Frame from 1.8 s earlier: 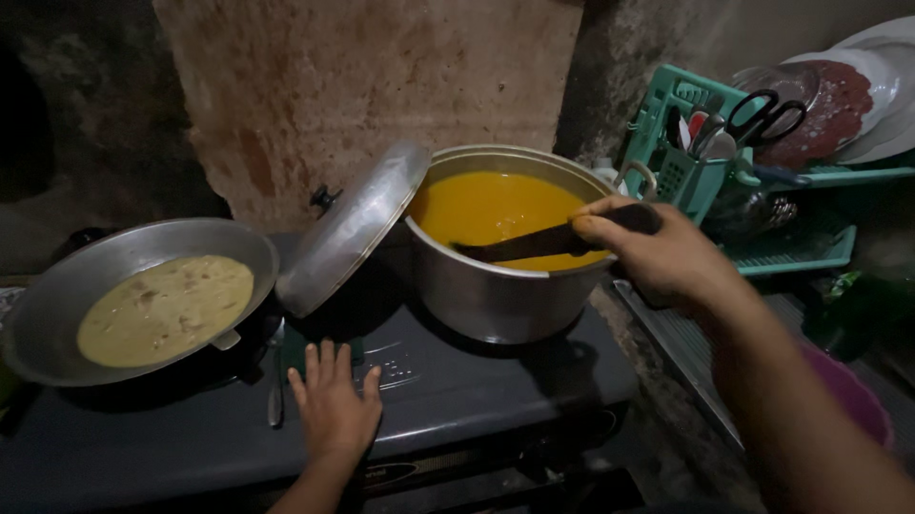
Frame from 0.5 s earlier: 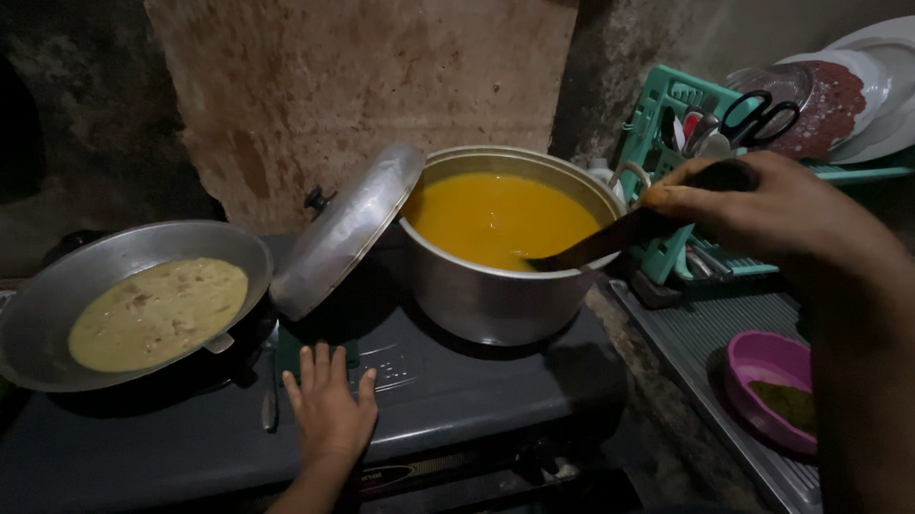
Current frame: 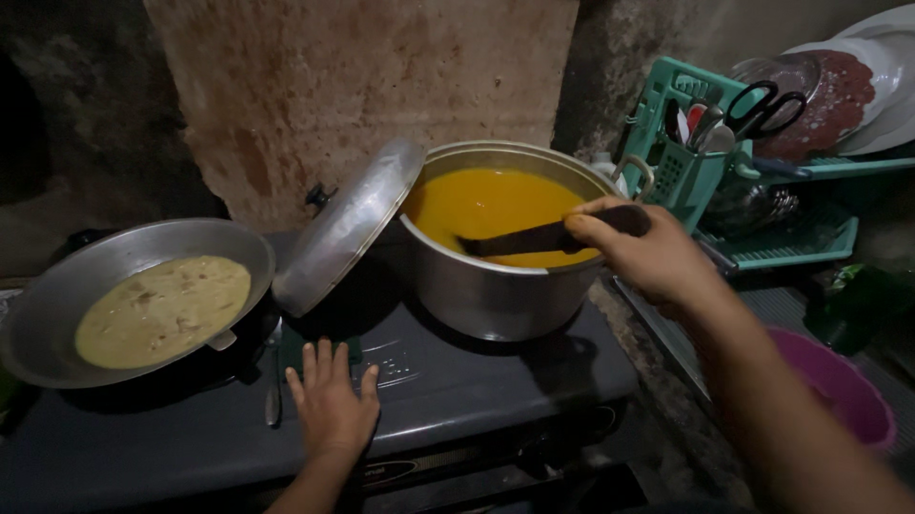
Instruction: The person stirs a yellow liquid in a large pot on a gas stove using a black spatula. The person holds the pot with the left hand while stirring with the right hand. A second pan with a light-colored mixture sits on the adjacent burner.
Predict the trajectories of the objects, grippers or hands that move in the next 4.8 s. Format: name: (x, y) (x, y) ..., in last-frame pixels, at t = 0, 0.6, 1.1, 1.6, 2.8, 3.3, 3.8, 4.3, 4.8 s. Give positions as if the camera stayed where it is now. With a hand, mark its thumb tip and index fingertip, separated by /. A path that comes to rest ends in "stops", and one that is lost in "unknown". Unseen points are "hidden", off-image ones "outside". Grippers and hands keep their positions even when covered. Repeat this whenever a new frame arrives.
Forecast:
black spatula: (526, 241) (579, 224) (621, 232) (538, 241) (625, 228) (535, 241) (550, 224) (613, 232) (554, 240)
right hand: (570, 221)/(569, 223) (618, 220)/(620, 216) (665, 197)/(668, 204) (581, 217)/(579, 222) (666, 185)/(665, 185) (576, 223)/(578, 226) (582, 226)/(588, 217) (655, 204)/(653, 207) (608, 218)/(603, 226)

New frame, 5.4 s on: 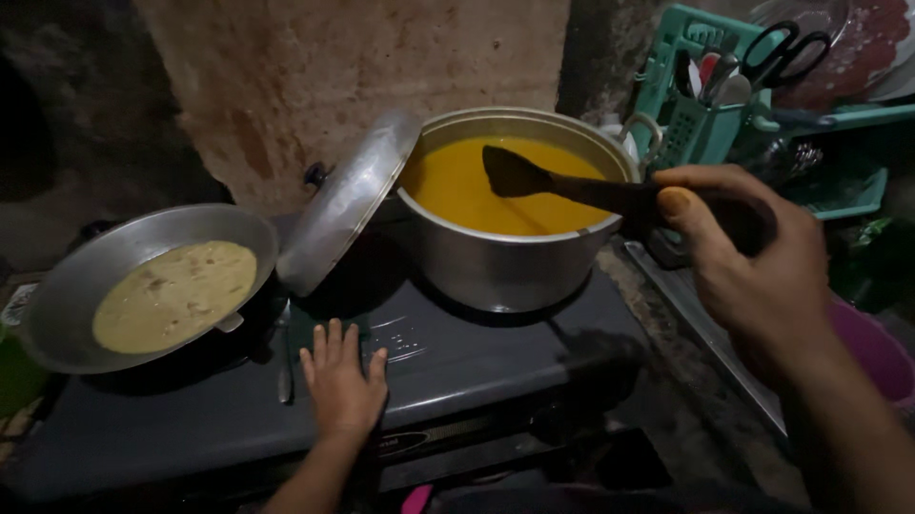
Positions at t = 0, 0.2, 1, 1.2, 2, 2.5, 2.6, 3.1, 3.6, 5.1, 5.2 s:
black spatula: (600, 194) (609, 181) (605, 190) (601, 190) (591, 183) (604, 178) (614, 173) (618, 158) (630, 147) (601, 190) (601, 187)
left hand: (379, 350)/(349, 324) (380, 351)/(350, 324) (382, 351)/(352, 325) (383, 351)/(351, 324) (381, 349)/(351, 323) (382, 351)/(351, 324) (381, 351)/(352, 324) (380, 353)/(350, 326) (381, 353)/(351, 326) (395, 354)/(366, 335) (410, 349)/(387, 337)
right hand: (666, 192)/(660, 178) (682, 197)/(678, 176) (674, 204)/(674, 187) (673, 204)/(672, 190) (659, 202)/(662, 183) (701, 178)/(688, 177) (725, 174)/(710, 186) (806, 188)/(734, 181) (683, 238)/(654, 201) (674, 243)/(638, 253) (669, 242)/(634, 246)

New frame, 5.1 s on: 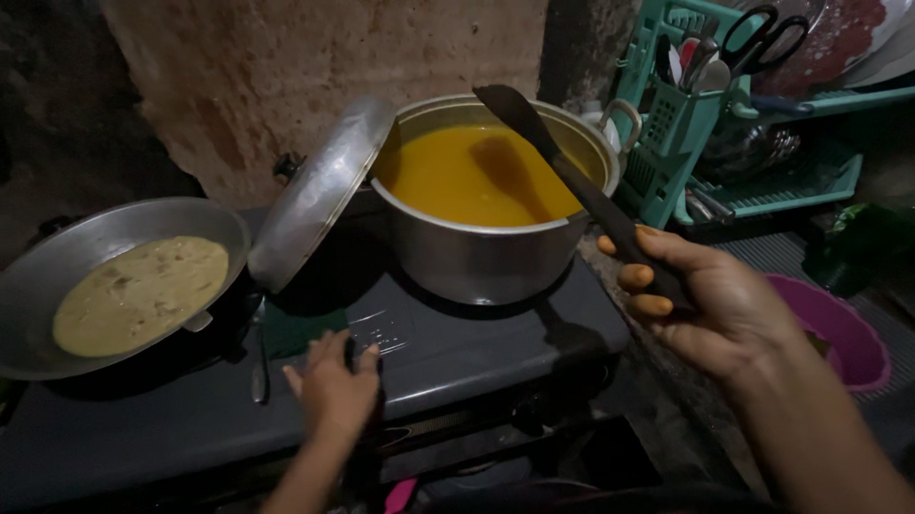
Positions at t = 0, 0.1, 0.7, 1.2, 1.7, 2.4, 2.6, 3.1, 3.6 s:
black spatula: (575, 180) (575, 177) (529, 199) (494, 196) (318, 183) (108, 209) (101, 202) (113, 179) (209, 160)
aluminium pot lid with black knob: (322, 191) (322, 191) (322, 191) (322, 191) (322, 191) (300, 224) (303, 220) (327, 185) (451, 91)
left hand: (373, 350)/(344, 332) (388, 346)/(364, 334) (505, 321)/(500, 308) (517, 338)/(527, 330) (356, 273)/(365, 273) (148, 275)/(160, 274) (141, 268)/(154, 269) (152, 245)/(166, 248) (232, 219)/(245, 225)
right hand: (648, 233)/(613, 243) (643, 233)/(609, 237) (563, 320)/(556, 287) (510, 307)/(511, 280) (417, 212)/(407, 200) (268, 189)/(262, 171) (285, 188)/(283, 180) (289, 143)/(300, 132) (419, 36)/(403, 12)

